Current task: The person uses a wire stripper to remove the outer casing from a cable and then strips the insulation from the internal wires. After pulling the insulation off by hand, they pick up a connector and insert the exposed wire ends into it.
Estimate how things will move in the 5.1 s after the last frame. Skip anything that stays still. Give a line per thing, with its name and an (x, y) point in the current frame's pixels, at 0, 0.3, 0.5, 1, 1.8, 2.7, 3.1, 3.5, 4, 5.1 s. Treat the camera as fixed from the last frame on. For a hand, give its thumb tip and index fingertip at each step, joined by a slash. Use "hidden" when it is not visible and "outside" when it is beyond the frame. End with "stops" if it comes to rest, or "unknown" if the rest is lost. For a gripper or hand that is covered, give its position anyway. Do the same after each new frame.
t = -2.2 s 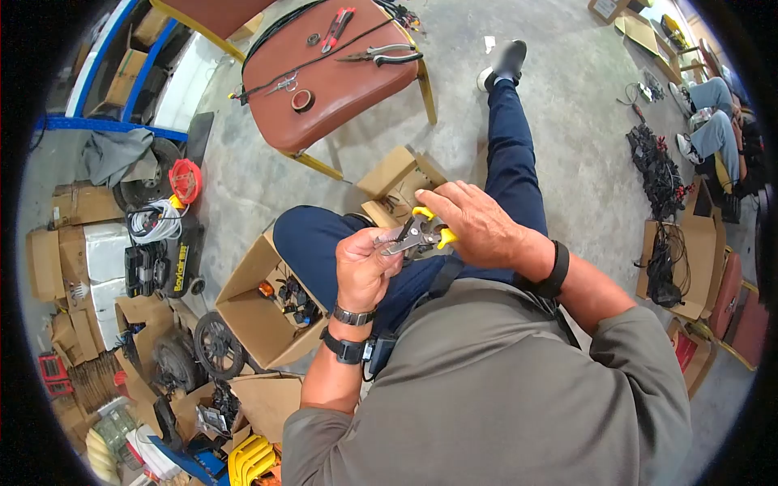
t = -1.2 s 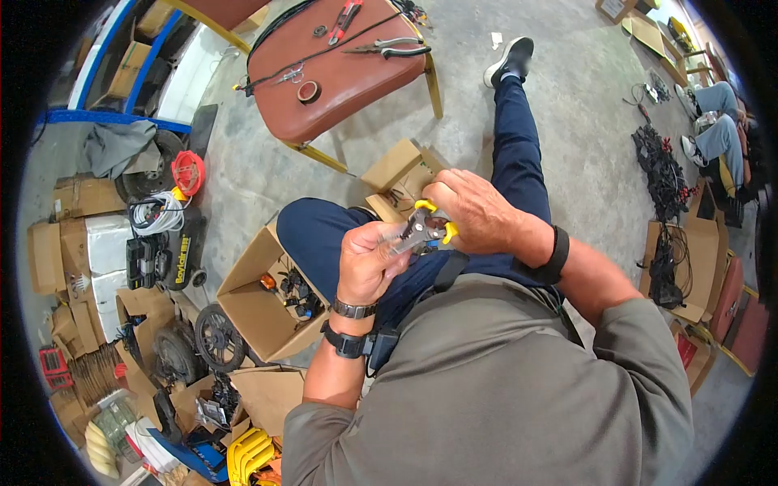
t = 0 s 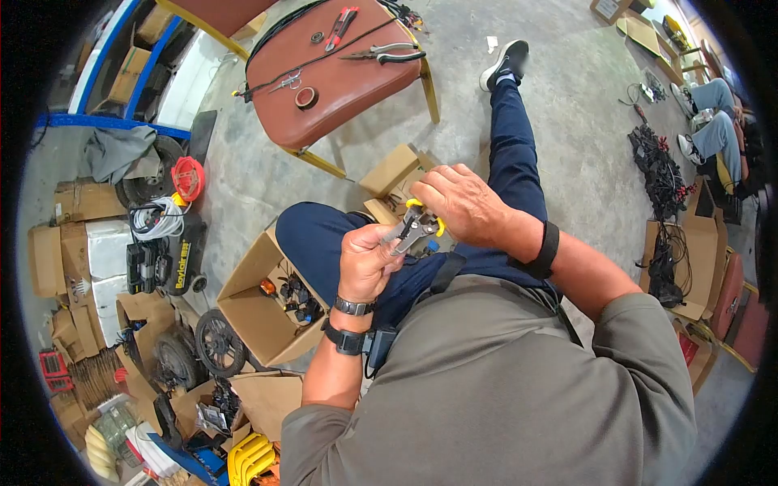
yellow-handled wire stripper: (416, 226) (416, 221) (415, 204) (365, 121) hidden hidden hidden hidden hidden hidden
short black cable with blue connector: (400, 234) (397, 218) (389, 192) (341, 111) hidden hidden hidden hidden hidden hidden
left hand: (396, 241)/(403, 232) (394, 229)/(397, 224) (387, 205)/(392, 208) (335, 117)/(336, 126) unknown
right hand: (434, 208)/(419, 193) (441, 222)/(439, 208) (430, 221)/(441, 201) (399, 131)/(410, 112) unknown

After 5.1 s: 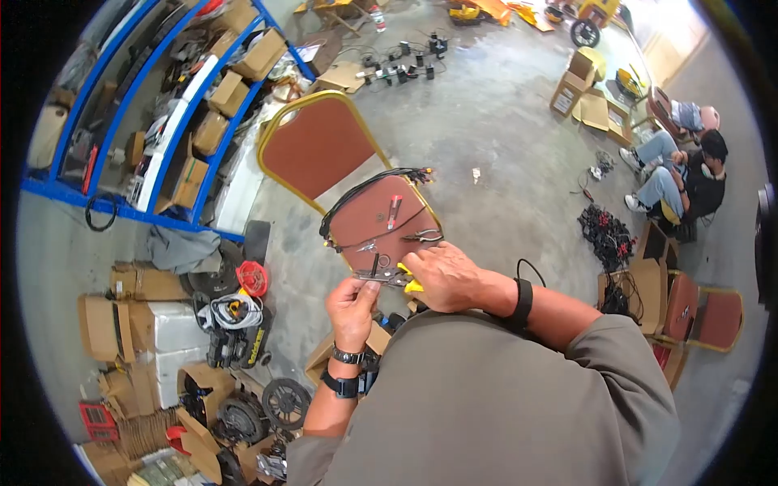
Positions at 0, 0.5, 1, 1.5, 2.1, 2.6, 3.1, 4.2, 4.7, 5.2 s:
yellow-handled wire stripper: (397, 278) (409, 281) (496, 260) (590, 237) (607, 176) (548, 81) (534, 51) (489, 40) (447, 53) (443, 33)
short black cable with blue connector: (373, 269) (395, 284) (494, 245) (591, 220) (606, 166) (533, 63) (530, 43) (484, 25) (447, 47) (436, 29)
left hand: (374, 282)/(376, 283) (390, 294)/(394, 287) (493, 257)/(492, 257) (589, 228)/(590, 229) (604, 166)/(604, 171) (534, 65)/(534, 68) (532, 45)/(531, 50) (486, 29)/(489, 36) (449, 49)/(454, 52) (441, 30)/(446, 34)
right hand: (410, 290)/(414, 270) (431, 275)/(420, 254) (514, 271)/(515, 262) (596, 251)/(598, 239) (606, 179)/(605, 153) (551, 88)/(552, 80) (535, 54)/(525, 42) (497, 46)/(483, 34) (454, 52)/(438, 45) (455, 30)/(446, 29)

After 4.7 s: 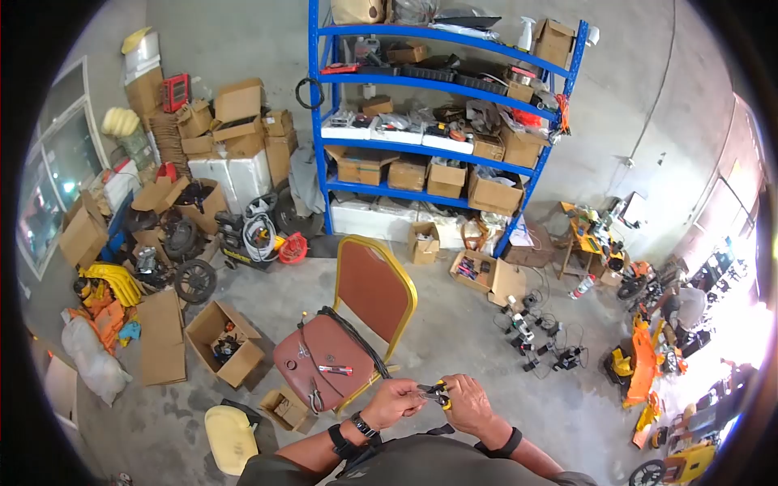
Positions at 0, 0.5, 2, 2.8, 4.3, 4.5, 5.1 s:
yellow-handled wire stripper: (439, 394) (491, 380) (488, 381) (479, 377) (486, 378) (486, 377) (484, 370)
short black cable with blue connector: (428, 392) (485, 372) hidden (470, 363) (475, 376) (473, 375) (480, 367)
left hand: (423, 396)/(424, 401) (484, 378)/(482, 384) (476, 385)/(477, 383) (473, 371)/(471, 376) (477, 381)/(472, 381) (474, 377)/(469, 382) (483, 369)/(477, 377)
right hand: (446, 400)/(444, 382) (499, 391)/(502, 380) (490, 383)/(490, 366) (489, 385)/(489, 369) (492, 377)/(497, 366) (496, 381)/(497, 369) (487, 374)/(485, 360)

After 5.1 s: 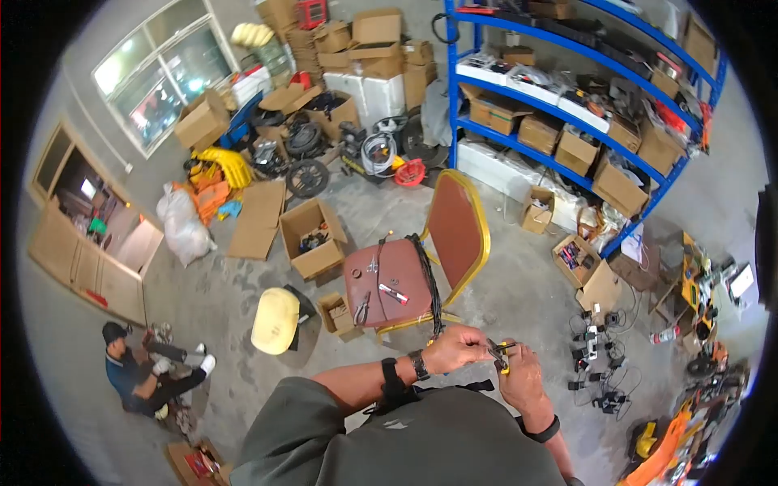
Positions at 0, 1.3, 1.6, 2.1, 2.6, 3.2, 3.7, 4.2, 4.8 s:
yellow-handled wire stripper: (500, 357) (490, 355) (488, 366) (484, 371) (469, 374) (476, 374) (499, 383) (555, 404) (603, 358)
short black cable with blue connector: (491, 349) (474, 341) (478, 357) (476, 357) (468, 361) (483, 370) (497, 378) (563, 397) (612, 344)
left hand: (492, 353)/(483, 358) (473, 351)/(472, 346) (472, 362)/(471, 362) (469, 365)/(465, 370) (456, 369)/(453, 372) (462, 367)/(457, 373) (496, 385)/(492, 386) (555, 406)/(550, 408) (607, 347)/(602, 351)
right hand: (501, 363)/(506, 347) (482, 371)/(496, 356) (480, 374)/(487, 357) (477, 383)/(487, 368) (471, 383)/(477, 368) (478, 384)/(488, 375) (506, 394)/(514, 379) (556, 411)/(565, 397) (597, 367)/(607, 358)

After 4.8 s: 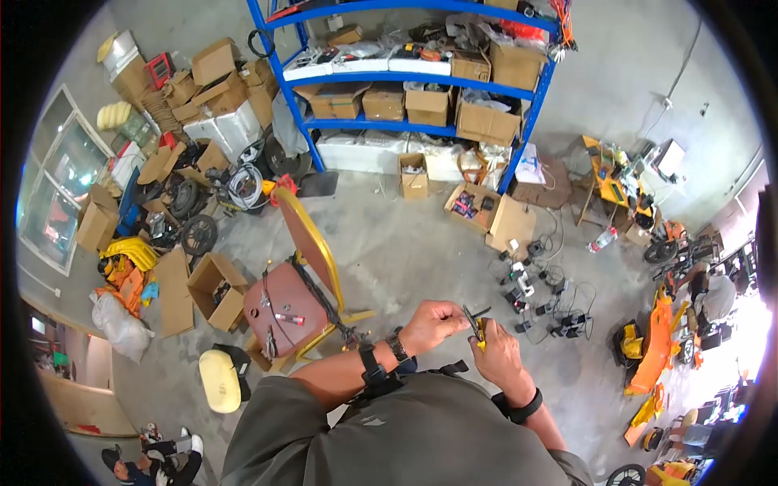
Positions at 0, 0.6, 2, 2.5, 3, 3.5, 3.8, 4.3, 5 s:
yellow-handled wire stripper: (478, 329) (446, 236) (454, 145) (393, 123) (379, 95) (377, 77) (360, 77) (364, 69) (359, 64)
short black cable with blue connector: (473, 316) (433, 213) hidden (380, 118) (371, 89) (368, 70) (353, 70) (354, 64) (350, 60)
left hand: (466, 322)/(462, 328) (428, 219)/(424, 228) (442, 135)/(439, 139) (380, 120)/(381, 125) (372, 88)/(373, 90) (368, 71)/(367, 74) (350, 72)/(349, 74) (355, 64)/(356, 66) (352, 60)/(351, 62)
right hand: (473, 341)/(483, 327) (446, 248)/(453, 236) (453, 149)/(450, 136) (392, 127)/(400, 124) (384, 96)/(376, 88) (379, 79)/(384, 77) (365, 81)/(366, 74) (371, 68)/(367, 62) (370, 64)/(363, 55)

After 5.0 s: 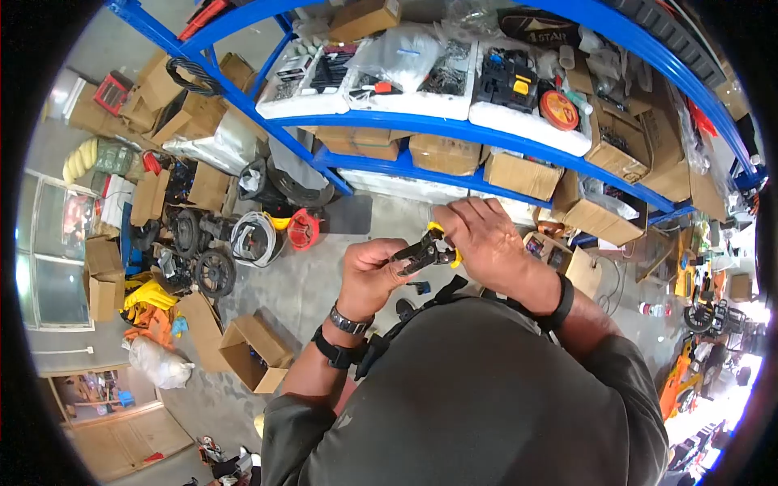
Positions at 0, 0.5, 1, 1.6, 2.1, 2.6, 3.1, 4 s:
yellow-handled wire stripper: (430, 250) (446, 246) (441, 260) (445, 242) (441, 252) (444, 241) (378, 257) (223, 283)
short black cable with blue connector: (406, 255) (429, 234) (419, 264) (428, 222) (422, 258) (423, 235) (347, 259) (210, 292)
left hand: (415, 267)/(412, 262) (426, 251)/(426, 248) (425, 272)/(424, 271) (423, 239)/(423, 238) (423, 267)/(425, 262) (420, 251)/(417, 256) (350, 269)/(355, 269) (213, 296)/(213, 295)
right hand: (459, 238)/(442, 210) (474, 258)/(471, 237) (464, 252)/(454, 232) (456, 264)/(466, 244) (453, 243)/(445, 220) (447, 250)/(446, 226) (382, 271)/(375, 255) (233, 280)/(216, 279)

